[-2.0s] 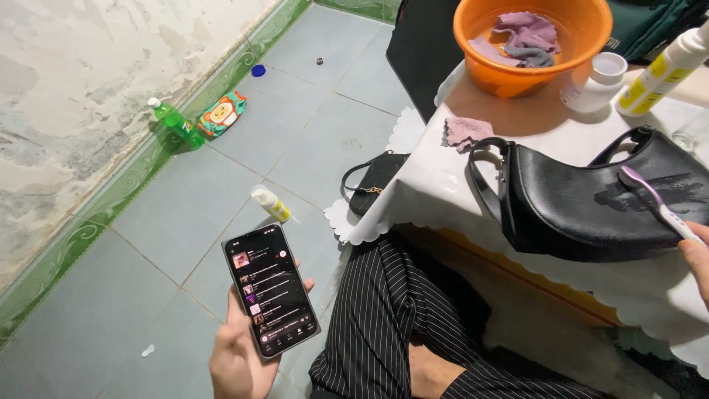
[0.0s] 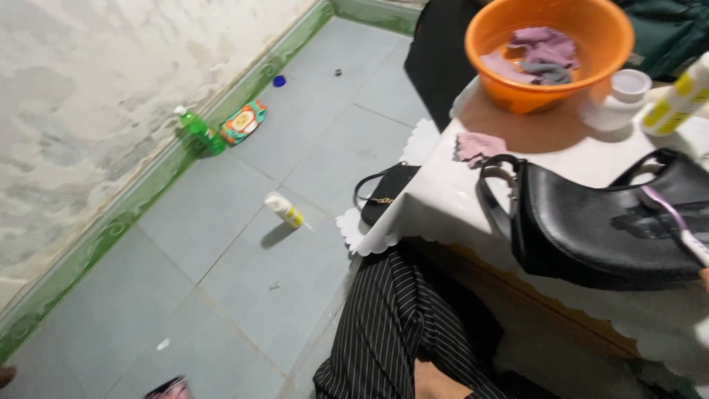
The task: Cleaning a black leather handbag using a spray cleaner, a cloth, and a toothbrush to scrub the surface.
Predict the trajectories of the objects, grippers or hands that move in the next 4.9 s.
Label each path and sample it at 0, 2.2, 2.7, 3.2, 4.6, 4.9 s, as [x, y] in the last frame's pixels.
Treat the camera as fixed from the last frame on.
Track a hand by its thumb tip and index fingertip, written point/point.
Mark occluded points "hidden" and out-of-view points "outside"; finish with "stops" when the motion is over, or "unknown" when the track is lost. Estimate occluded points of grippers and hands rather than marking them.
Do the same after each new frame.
pink and white toothbrush: hidden [672, 253] [676, 253] [640, 279] outside outside
black leather handbag: [604, 231] [604, 231] [604, 231] [604, 231] [591, 236] [588, 237]

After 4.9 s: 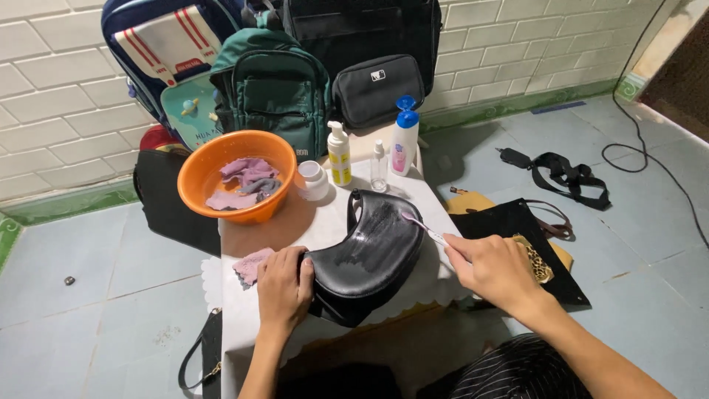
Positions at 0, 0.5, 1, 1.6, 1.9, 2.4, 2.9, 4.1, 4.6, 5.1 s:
pink and white toothbrush: [435, 236] [401, 239] [394, 217] [438, 219] [410, 243] [434, 241] [408, 262] [325, 287] [359, 302] [352, 299]
left hand: [310, 261]/[306, 250] [314, 259]/[307, 252] [313, 258]/[305, 254] [305, 259]/[301, 252] [304, 261]/[301, 252] [305, 263]/[302, 254] [308, 263]/[305, 254] [298, 266]/[301, 256] [298, 265]/[301, 255] [326, 281]/[309, 240]
right hand: [447, 262]/[436, 253] [416, 244]/[409, 239] [409, 224]/[401, 219] [458, 244]/[448, 228] [435, 259]/[421, 248] [454, 270]/[437, 255] [432, 283]/[420, 265] [352, 307]/[340, 287] [393, 322]/[378, 300] [391, 314]/[368, 296]

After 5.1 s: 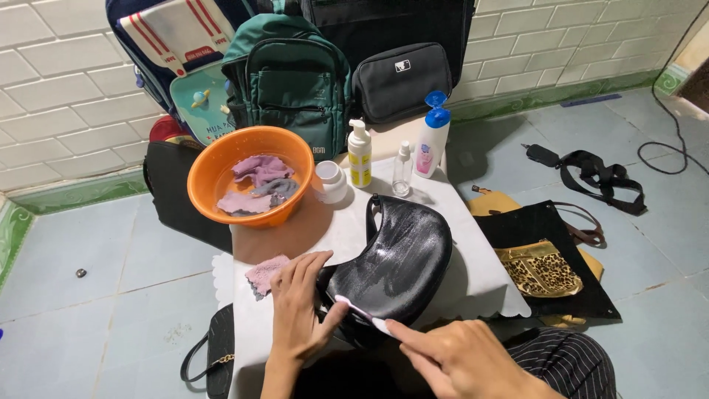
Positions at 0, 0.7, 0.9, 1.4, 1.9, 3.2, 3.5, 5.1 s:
pink and white toothbrush: [376, 321] [389, 332] [382, 331] [419, 311] [457, 303] [458, 251] [426, 244] [417, 240]
left hand: [347, 300]/[328, 253] [372, 328]/[334, 264] [372, 329]/[336, 265] [374, 328]/[335, 264] [374, 328]/[335, 265] [371, 323]/[336, 267] [371, 323]/[335, 266] [157, 256]/[135, 215]
right hand: [419, 341]/[393, 318] [431, 353]/[411, 322] [424, 357]/[405, 326] [450, 348]/[435, 322] [488, 347]/[468, 319] [487, 278]/[473, 252] [453, 259]/[440, 244] [440, 261]/[430, 246]

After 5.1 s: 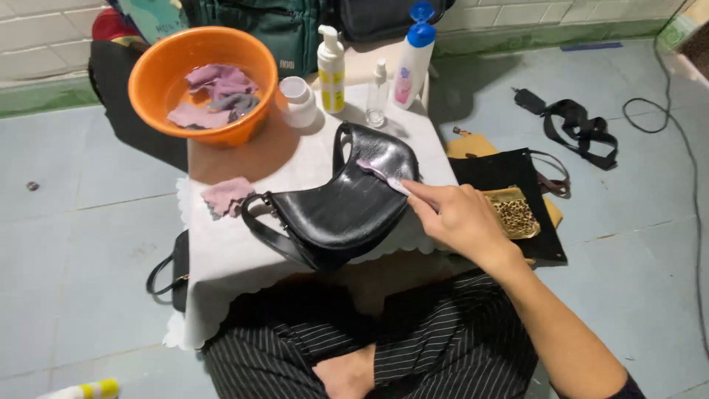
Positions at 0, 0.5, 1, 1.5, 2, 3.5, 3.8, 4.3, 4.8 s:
pink and white toothbrush: [394, 184] [394, 198] [409, 198] [407, 197] [416, 194] [435, 231] [392, 259] [351, 248] [320, 264]
black leather handbag: [341, 205] [341, 205] [341, 205] [341, 205] [370, 217] [373, 201] [371, 200] stops
right hand: [415, 206]/[408, 191] [414, 221]/[403, 201] [430, 219]/[422, 204] [429, 218]/[417, 199] [436, 214]/[423, 201] [464, 252]/[446, 233] [432, 272]/[411, 244] [380, 260]/[367, 248] [345, 279]/[332, 263]

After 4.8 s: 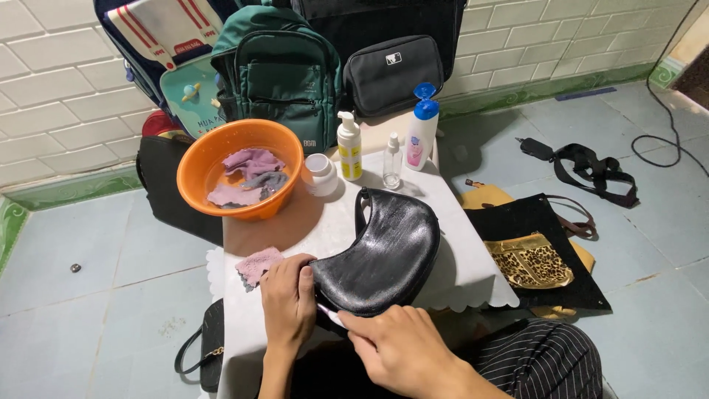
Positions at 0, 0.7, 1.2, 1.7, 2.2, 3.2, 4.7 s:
pink and white toothbrush: [337, 319] [391, 283] [395, 284] [408, 285] [403, 280] [451, 287] [390, 313]
left hand: [310, 270]/[315, 262] [351, 300]/[323, 253] [366, 320]/[326, 255] [367, 320]/[328, 257] [367, 319]/[328, 256] [364, 320]/[327, 258] [361, 319]/[328, 258]
right hand: [362, 333]/[349, 317] [413, 315]/[397, 296] [415, 322]/[396, 298] [425, 329]/[401, 301] [421, 323]/[395, 296] [477, 340]/[454, 309] [434, 313]/[399, 293]

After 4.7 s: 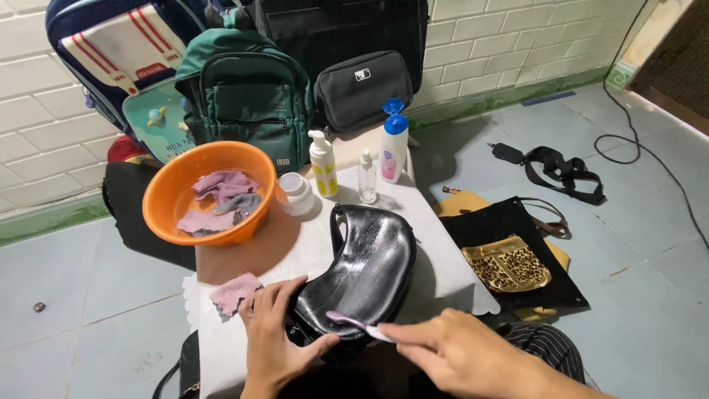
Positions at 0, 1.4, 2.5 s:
pink and white toothbrush: [371, 330] [370, 220] [410, 240]
right hand: [415, 327]/[379, 309] [389, 234]/[380, 218] [431, 265]/[411, 250]

